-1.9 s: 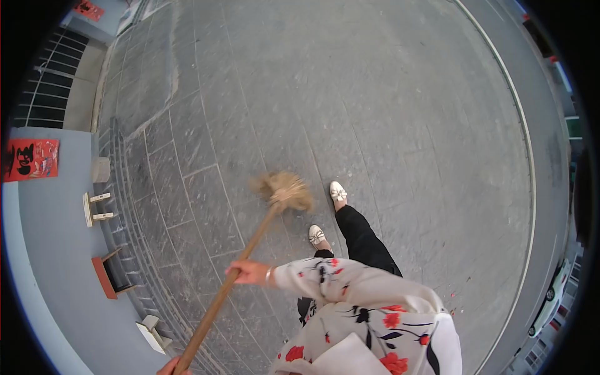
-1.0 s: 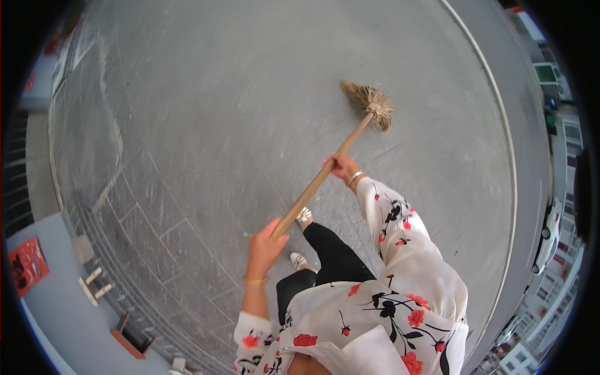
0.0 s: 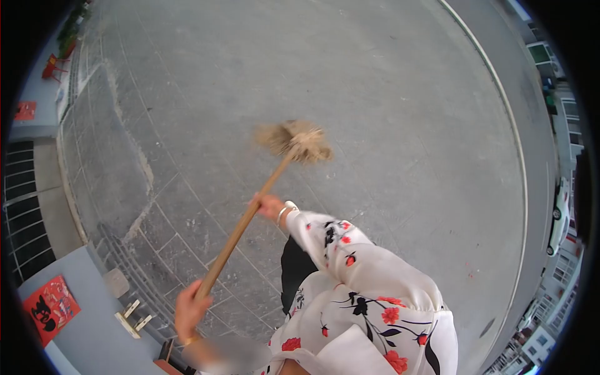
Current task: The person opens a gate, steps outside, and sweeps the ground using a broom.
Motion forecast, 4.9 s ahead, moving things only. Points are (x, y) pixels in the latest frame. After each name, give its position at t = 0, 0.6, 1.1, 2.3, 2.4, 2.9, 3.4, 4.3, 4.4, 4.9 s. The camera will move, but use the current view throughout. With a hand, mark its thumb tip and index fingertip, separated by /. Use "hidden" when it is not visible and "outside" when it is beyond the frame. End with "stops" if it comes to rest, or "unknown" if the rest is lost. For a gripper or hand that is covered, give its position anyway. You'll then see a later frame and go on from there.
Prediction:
straw broom with wooden handle: (267, 187) (353, 160) (410, 179) (439, 249) (453, 243) (455, 266) (468, 267) (468, 288) (476, 282) (471, 306)
left hand: (214, 299)/(210, 284) (266, 289)/(258, 266) (380, 264)/(374, 249) (418, 307)/(418, 296) (436, 289)/(436, 279) (441, 338)/(439, 327) (453, 310)/(454, 302) (456, 336)/(456, 329) (464, 323)/(465, 318) (451, 356)/(451, 351)
right hand: (256, 194)/(254, 196) (314, 182)/(313, 184) (375, 194)/(374, 194) (411, 250)/(410, 249) (430, 245)/(429, 245) (432, 267)/(432, 267) (444, 266)/(444, 265) (449, 294)/(449, 293) (459, 283)/(458, 283) (454, 308)/(454, 307)

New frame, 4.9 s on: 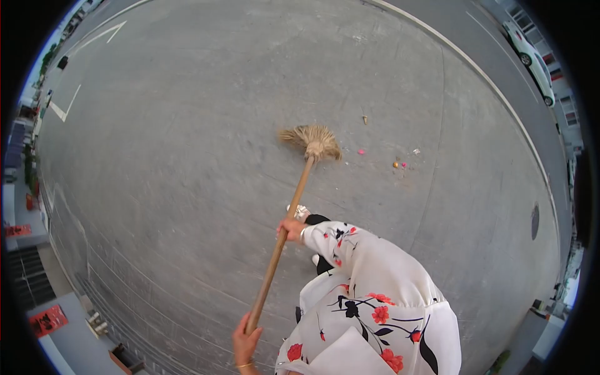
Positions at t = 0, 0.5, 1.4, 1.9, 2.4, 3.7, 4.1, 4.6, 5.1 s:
straw broom with wooden handle: (295, 201) (333, 280) (399, 190) (446, 265) (443, 182) (486, 172) (445, 99) (467, 111) (477, 119)
left hand: (260, 330)/(249, 316) outside (435, 297)/(424, 294) (473, 345)/(466, 348) (489, 235)/(486, 238) (532, 200)/(530, 202) (483, 128)/(482, 131) (518, 148)/(516, 150) (530, 159)/(530, 161)
right hand: (278, 224)/(278, 222) (320, 306)/(317, 303) (382, 212)/(383, 213) (434, 290)/(434, 290) (435, 199)/(437, 201) (492, 191)/(489, 191) (447, 117)/(447, 117) (473, 133)/(472, 132) (484, 133)/(481, 133)

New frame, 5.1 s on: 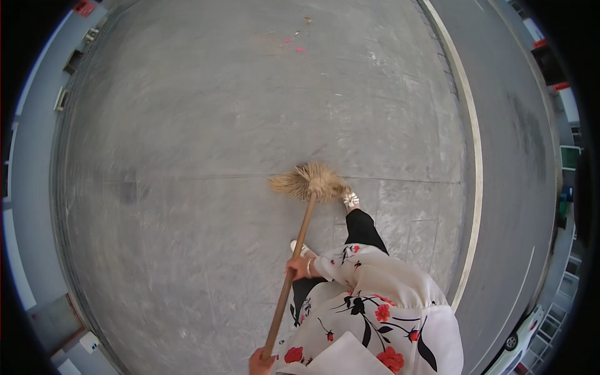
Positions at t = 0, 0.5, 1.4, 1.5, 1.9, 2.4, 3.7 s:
straw broom with wooden handle: (301, 238) (353, 67) (294, 59) (288, 35) (264, 19) hidden (302, 16)
left hand: (243, 372)/(240, 372) (353, 141)/(351, 143) (305, 109)/(298, 115) (294, 76)/(291, 79) (240, 77)/(234, 78) unknown
right hand: (294, 269)/(291, 262) (339, 119)/(336, 119) (288, 92)/(288, 92) (284, 65)/(284, 66) (253, 40)/(252, 43) unknown

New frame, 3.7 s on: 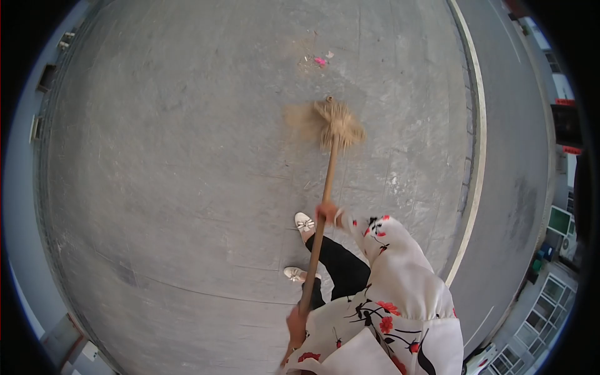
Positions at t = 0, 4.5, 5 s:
straw broom with wooden handle: (329, 184) (368, 81) (411, 113)
left hand: (309, 311)/(304, 312) (386, 175)/(373, 172) unknown
right hand: (319, 218)/(317, 216) (353, 122)/(349, 118) unknown

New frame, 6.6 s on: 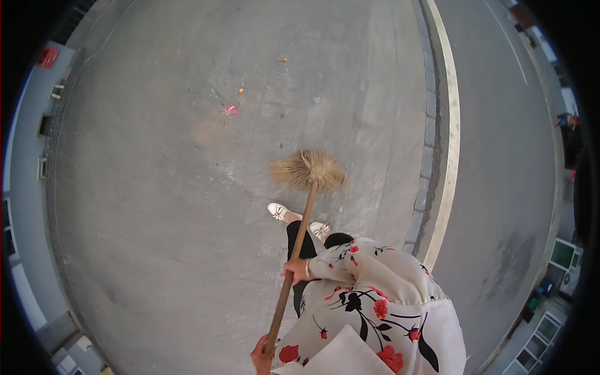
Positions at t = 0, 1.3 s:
straw broom with wooden handle: (303, 230) (327, 83)
left hand: (278, 343)/(269, 332) (235, 71)/(240, 58)
right hand: (290, 283)/(285, 273) (298, 114)/(299, 111)

